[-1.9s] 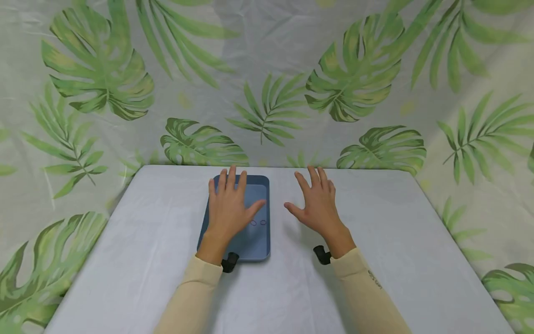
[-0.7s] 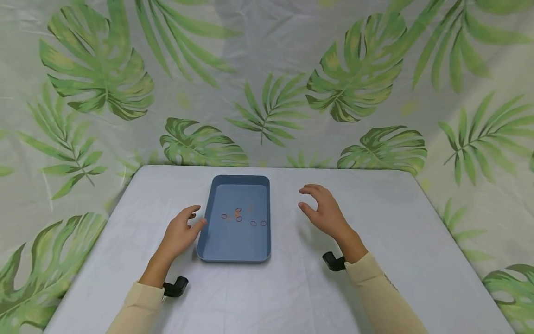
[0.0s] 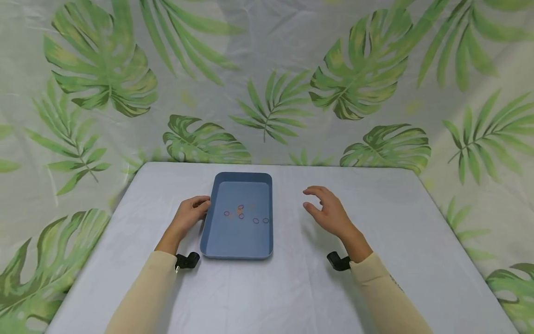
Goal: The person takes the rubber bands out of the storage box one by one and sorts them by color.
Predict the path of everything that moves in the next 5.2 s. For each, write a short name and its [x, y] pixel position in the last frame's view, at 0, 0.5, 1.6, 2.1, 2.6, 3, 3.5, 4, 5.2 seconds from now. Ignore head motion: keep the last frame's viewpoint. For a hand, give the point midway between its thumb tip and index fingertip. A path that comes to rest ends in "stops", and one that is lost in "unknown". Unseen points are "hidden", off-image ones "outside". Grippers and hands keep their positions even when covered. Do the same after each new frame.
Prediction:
red rubber band: [266, 221] [266, 221] [266, 221] [266, 220] [266, 219] [266, 218] [258, 205] [260, 201] [301, 191]
right hand: [307, 198] [307, 199] [270, 204] [266, 218] [268, 218] [268, 214] [261, 206] [263, 200] [303, 190]

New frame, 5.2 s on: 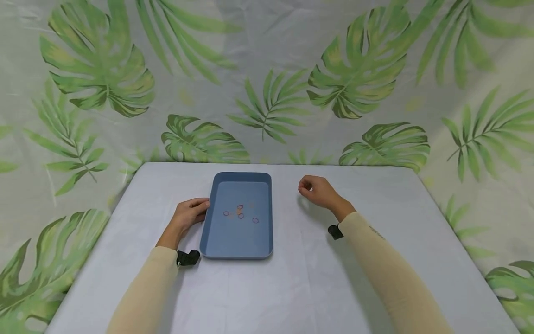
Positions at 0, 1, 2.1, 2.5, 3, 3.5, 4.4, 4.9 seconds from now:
red rubber band: [300, 191] [301, 203] [297, 205] stops
right hand: [303, 190] [305, 201] [301, 203] [299, 196] [275, 192] [260, 202] [259, 216] [258, 215]

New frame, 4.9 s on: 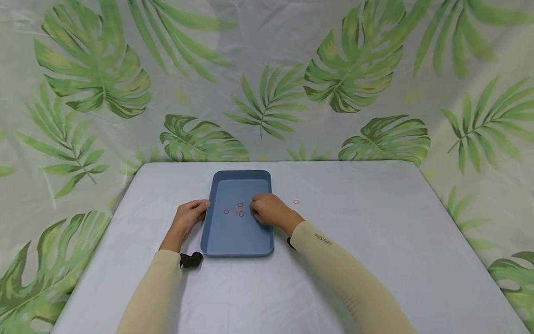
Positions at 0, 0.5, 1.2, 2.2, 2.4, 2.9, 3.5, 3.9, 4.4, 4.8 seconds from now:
red rubber band: [254, 215] [261, 198] [302, 185] [307, 199] stops
right hand: [258, 212] [264, 198] [305, 184] [311, 199] [312, 199] [311, 199] [310, 199] [308, 194] [287, 188] [268, 188]

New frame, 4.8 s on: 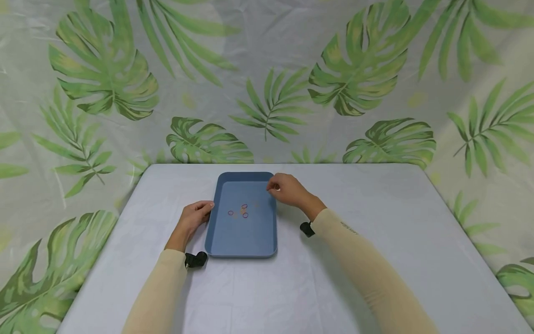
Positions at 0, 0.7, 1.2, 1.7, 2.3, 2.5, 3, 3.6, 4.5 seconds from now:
orange rubber band: [256, 205] hidden hidden hidden hidden [255, 204] [253, 199] [268, 185] [309, 191]
right hand: [272, 190] [260, 193] [260, 198] [260, 199] [260, 199] [260, 199] [258, 194] [270, 184] [311, 189]

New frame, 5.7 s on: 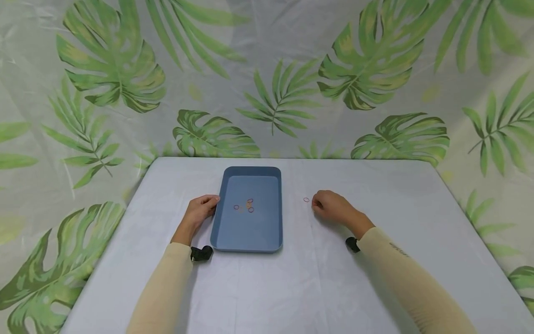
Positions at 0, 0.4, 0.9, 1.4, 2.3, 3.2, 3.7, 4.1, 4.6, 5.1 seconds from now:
red rubber band: [250, 210] [250, 210] [250, 210] [250, 210] [250, 210] [250, 210] [252, 210] [251, 210] [251, 205] [276, 191]
right hand: [318, 206] [311, 208] [310, 208] [301, 201] [256, 194] [256, 204] [256, 206] [256, 206] [256, 204] [280, 189]

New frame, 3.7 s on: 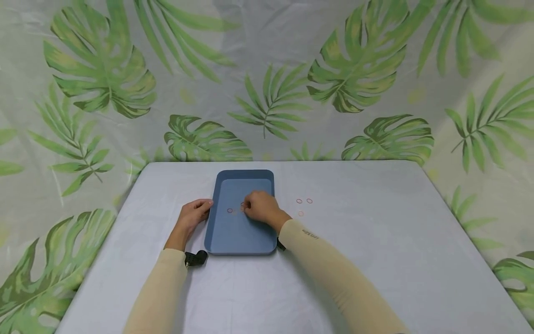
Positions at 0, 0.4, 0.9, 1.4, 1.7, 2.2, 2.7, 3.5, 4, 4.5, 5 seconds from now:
red rubber band: [245, 212] [245, 212] [244, 208] [269, 193] [291, 188] [316, 192] [321, 196] stops
right hand: [250, 208] [249, 209] [250, 206] [272, 191] [295, 186] [320, 189] [324, 193] [325, 195] [325, 196] [324, 196] [300, 185]

